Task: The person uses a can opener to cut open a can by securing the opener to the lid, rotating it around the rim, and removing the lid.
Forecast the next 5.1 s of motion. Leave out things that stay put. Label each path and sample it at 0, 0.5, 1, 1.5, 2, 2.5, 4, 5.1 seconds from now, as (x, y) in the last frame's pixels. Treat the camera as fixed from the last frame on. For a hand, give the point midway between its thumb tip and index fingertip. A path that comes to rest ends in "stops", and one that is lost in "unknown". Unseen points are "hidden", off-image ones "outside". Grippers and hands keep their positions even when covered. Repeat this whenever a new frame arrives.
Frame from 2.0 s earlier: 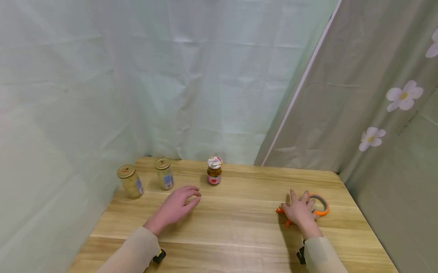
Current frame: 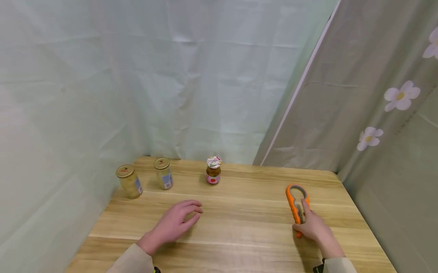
orange and gray jar opener: (298, 208) (298, 208) (298, 210) (301, 210) (301, 209) (300, 206) (294, 200) (292, 201)
left hand: (193, 215) (193, 216) (195, 216) (194, 215) (196, 212) (195, 198) (206, 168) (210, 165)
right hand: (291, 213) (297, 219) (298, 228) (306, 226) (307, 225) (308, 220) (302, 205) (299, 205)

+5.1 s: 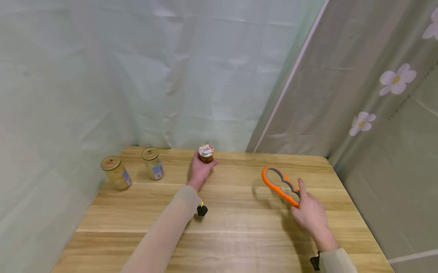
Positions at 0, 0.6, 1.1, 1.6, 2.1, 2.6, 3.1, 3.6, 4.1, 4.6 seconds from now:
orange and gray jar opener: (285, 189) (283, 191) (281, 193) (282, 189) (285, 186) (284, 182) (277, 177) (264, 172) (256, 174) (246, 179)
small jar of brown sauce: (206, 161) (206, 162) (207, 162) (207, 163) (208, 163) (211, 164) (223, 172) (231, 184) (237, 190) (239, 193)
white patterned jar lid: (206, 150) (206, 151) (206, 152) (206, 151) (207, 152) (210, 152) (222, 161) (232, 172) (238, 180) (241, 181)
left hand: (202, 155) (203, 156) (202, 156) (202, 156) (203, 156) (206, 158) (218, 166) (229, 179) (236, 186) (239, 190)
right hand: (292, 193) (290, 198) (289, 204) (290, 201) (291, 198) (289, 190) (285, 184) (274, 177) (265, 185) (257, 184)

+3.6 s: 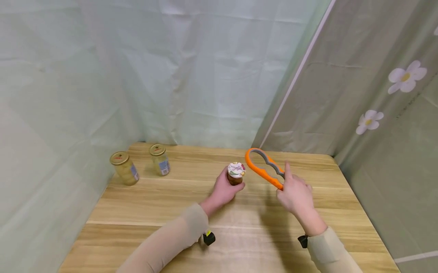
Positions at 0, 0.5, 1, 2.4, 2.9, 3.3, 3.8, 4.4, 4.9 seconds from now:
orange and gray jar opener: (268, 170) (260, 172) (250, 176) (244, 178) (242, 176) (241, 178) (243, 180) (241, 183) (242, 184)
small jar of brown sauce: (235, 180) (241, 187) (243, 189) (242, 192) (243, 192) (243, 193) (243, 195) (242, 199) (243, 201)
white patterned jar lid: (236, 169) (242, 177) (246, 178) (246, 179) (245, 177) (245, 179) (245, 181) (244, 184) (245, 186)
left hand: (234, 176) (240, 183) (243, 187) (245, 189) (245, 189) (245, 191) (245, 192) (245, 196) (245, 198)
right hand: (278, 175) (269, 182) (261, 181) (258, 180) (259, 188) (261, 191) stops

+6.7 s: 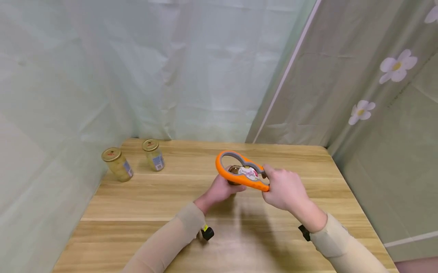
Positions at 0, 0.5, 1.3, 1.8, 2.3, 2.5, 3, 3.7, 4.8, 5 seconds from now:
orange and gray jar opener: (245, 171) (247, 171) (245, 171) (246, 171) (245, 172) (245, 172) (246, 171) (243, 172) (239, 178) (238, 179)
white patterned jar lid: (248, 173) (250, 172) (247, 172) (249, 172) (249, 174) (248, 174) (249, 172) (246, 174) (241, 180) (240, 181)
left hand: (238, 180) (235, 174) (233, 174) (233, 173) (232, 172) (232, 172) (233, 171) (219, 169) (220, 179) (221, 179)
right hand: (259, 184) (261, 182) (259, 184) (260, 183) (260, 184) (259, 184) (260, 182) (257, 184) (252, 188) (250, 188)

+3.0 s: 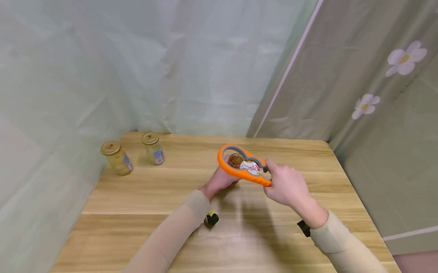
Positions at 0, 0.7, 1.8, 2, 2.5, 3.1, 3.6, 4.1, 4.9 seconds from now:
orange and gray jar opener: (248, 166) (244, 168) (240, 174) (239, 174) (236, 179) (235, 181) (232, 184) (233, 182) (242, 174)
white patterned jar lid: (250, 168) (247, 170) (243, 176) (242, 176) (238, 180) (236, 182) stops
left hand: (234, 166) (219, 164) (222, 174) (222, 174) (225, 174) (226, 176) (226, 178) (226, 178) (229, 180)
right hand: (261, 178) (258, 179) (253, 184) (252, 184) (249, 184) (249, 186) (245, 186) (243, 179) (250, 175)

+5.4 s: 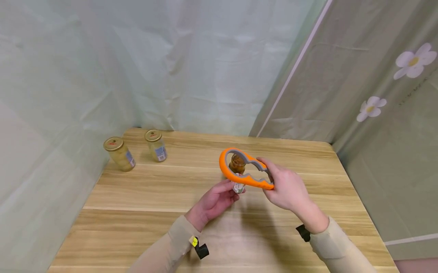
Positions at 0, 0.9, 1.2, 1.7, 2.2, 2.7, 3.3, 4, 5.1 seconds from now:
left hand: (232, 180) (234, 194) (234, 193) (233, 193) (234, 192) (232, 193) (232, 194) (232, 198) (232, 193)

